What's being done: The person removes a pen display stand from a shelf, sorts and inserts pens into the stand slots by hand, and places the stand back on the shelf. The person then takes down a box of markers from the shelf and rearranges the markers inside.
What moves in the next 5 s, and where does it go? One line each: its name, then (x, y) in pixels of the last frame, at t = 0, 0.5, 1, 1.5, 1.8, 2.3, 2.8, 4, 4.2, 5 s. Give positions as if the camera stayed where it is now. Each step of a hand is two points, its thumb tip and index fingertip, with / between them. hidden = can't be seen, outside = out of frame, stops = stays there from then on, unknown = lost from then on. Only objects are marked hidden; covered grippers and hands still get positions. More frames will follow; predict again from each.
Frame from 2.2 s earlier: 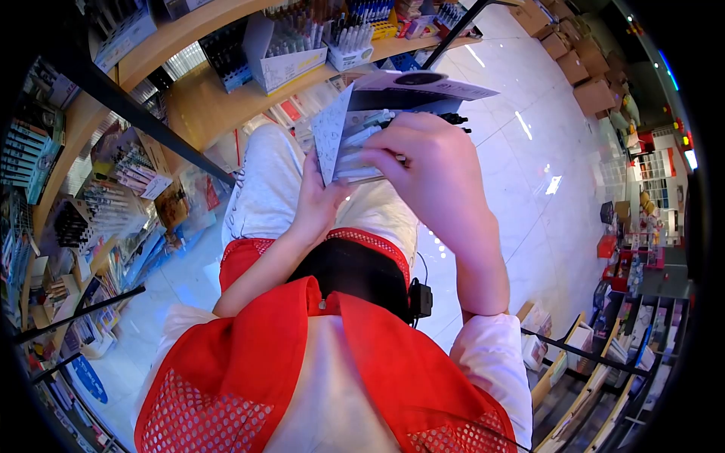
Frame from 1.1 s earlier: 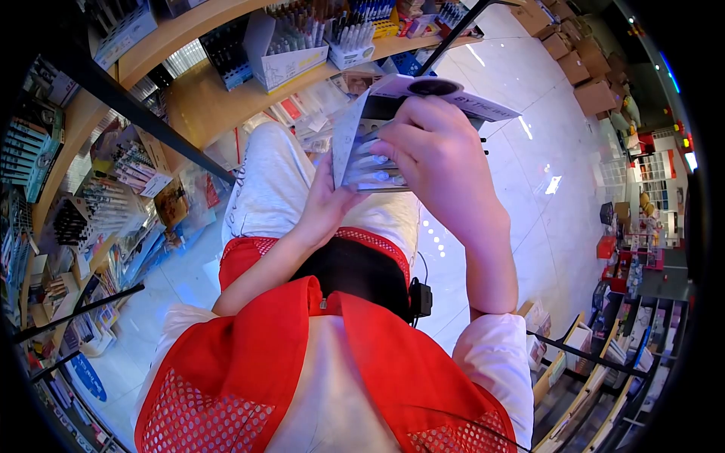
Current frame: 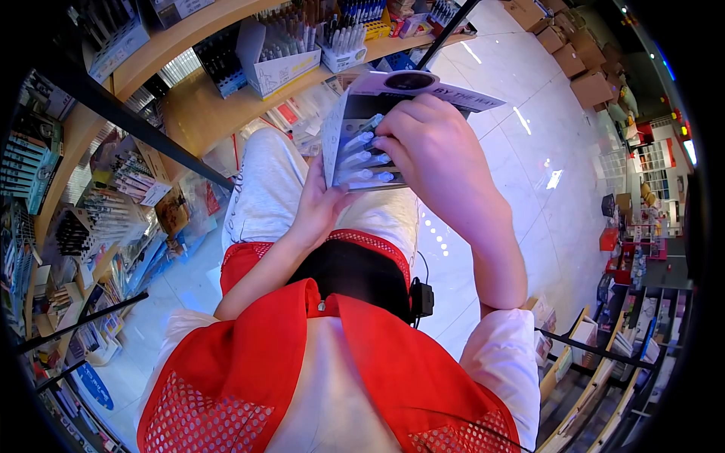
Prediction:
white pen display stand: (391, 131) (381, 132) (387, 139) (390, 149) (388, 144) (385, 136) (383, 143) (403, 141) (396, 136) (394, 139)
white pen: hidden (376, 116) (436, 156) (364, 162) hidden hidden hidden hidden hidden hidden
light grey pen: hidden hidden hidden hidden hidden hidden hidden (376, 131) (373, 125) (400, 115)
right hand: (387, 143)/(392, 134) (416, 118)/(410, 108) (445, 171)/(476, 162) (379, 162)/(398, 158) (378, 150)/(399, 146) (372, 154)/(388, 149) (365, 156)/(376, 146) (395, 124)/(393, 113) (391, 117)/(391, 108) (459, 114)/(451, 94)

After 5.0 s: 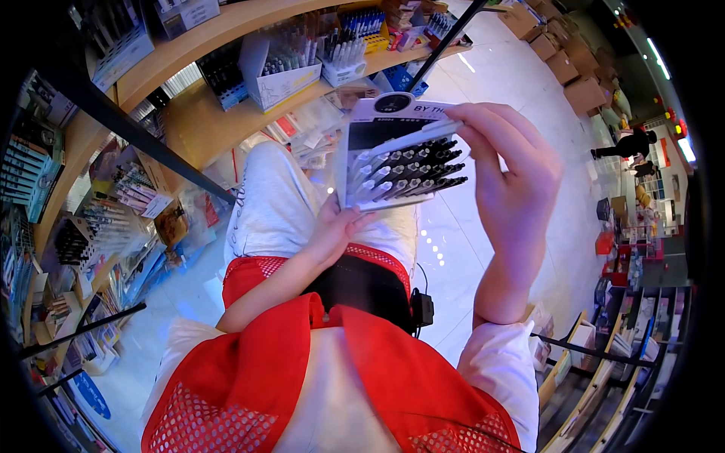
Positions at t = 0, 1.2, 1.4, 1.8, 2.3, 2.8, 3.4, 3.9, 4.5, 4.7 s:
white pen display stand: (397, 155) (376, 168) (371, 169) (353, 161) (352, 151) (283, 124) (223, 131) (196, 123) stops
light grey pen: (410, 139) (371, 157) (361, 153) (350, 153) (333, 146) hidden hidden hidden hidden hidden
left hand: (359, 210)/(359, 185) (342, 202)/(332, 164) (341, 200)/(329, 163) (328, 194)/(311, 155) (318, 195)/(314, 157) (268, 194)/(280, 174) (222, 179)/(227, 168) (197, 157)/(206, 151) (198, 139)/(204, 127) (201, 139)/(206, 129)
right hand: (465, 138)/(458, 120) (412, 189)/(404, 150) (405, 174)/(394, 144) (383, 161)/(373, 155) (373, 159)/(356, 146) (387, 100)/(393, 71) (272, 137)/(267, 119) (236, 122)/(232, 108) (230, 115)/(226, 103) (234, 117)/(232, 105)

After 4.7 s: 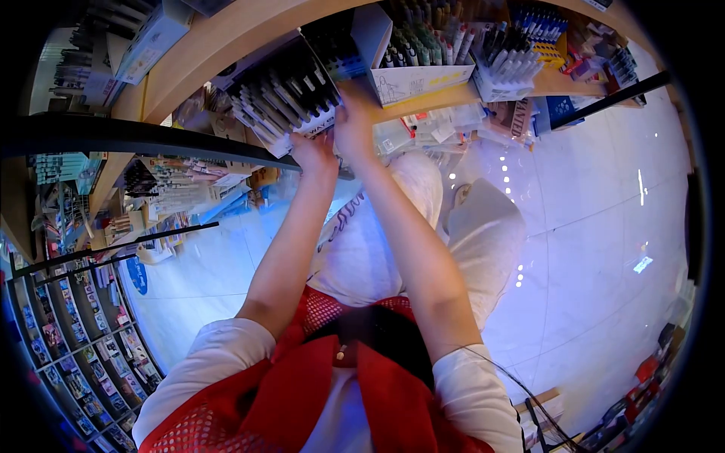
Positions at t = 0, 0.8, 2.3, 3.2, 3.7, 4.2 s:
white pen display stand: (283, 96) (278, 84) hidden (287, 57) stops
left hand: (289, 125)/(300, 109) (280, 105)/(300, 93) unknown
right hand: (338, 105)/(339, 87) (331, 99)/(332, 83) (389, 152)/(386, 126) (422, 177)/(420, 156) (445, 179)/(446, 158) outside

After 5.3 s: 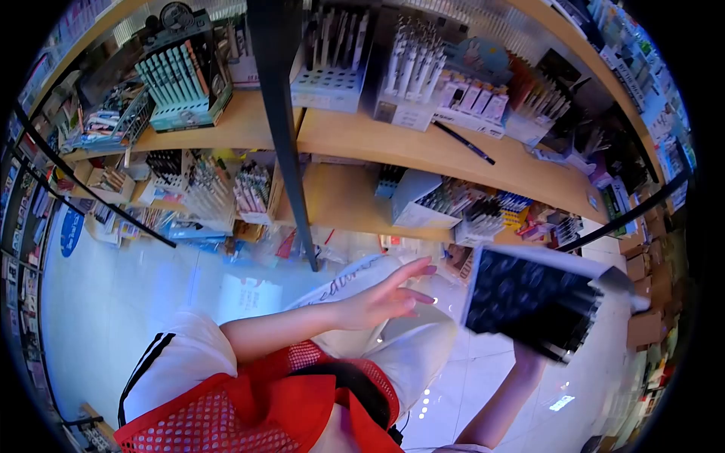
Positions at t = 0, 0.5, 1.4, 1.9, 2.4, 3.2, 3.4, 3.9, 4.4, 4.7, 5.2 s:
black pen display stand: (538, 300) (384, 249) (342, 185) (341, 174) (341, 171) (325, 173) stops
white box of markers: (431, 204) (431, 204) (431, 204) (431, 204) (430, 201) (395, 196) (391, 198) (376, 259) (370, 277) stops
white marker with red tip: hidden hidden hidden hidden hidden hidden hidden (427, 286) (390, 319) (388, 325) (374, 307)
left hand: (413, 304)/(427, 260) (330, 270)/(328, 252) (344, 219)/(319, 204) (361, 213)/(360, 195) (366, 206)/(373, 190) (378, 215)/(364, 179) (373, 216)/(366, 189) (347, 253)/(349, 232) (364, 323)/(360, 270) (356, 324)/(360, 290) (352, 299)/(362, 286)
right hand: (542, 303)/(545, 287) (407, 287)/(401, 272) (360, 208)/(366, 201) (405, 226)/(419, 222) (401, 205)/(418, 198) (415, 223)/(435, 215) (418, 234)/(437, 225) (382, 318)/(423, 298) (348, 349)/(389, 328) (371, 340)/(397, 321) (369, 305)/(377, 299)

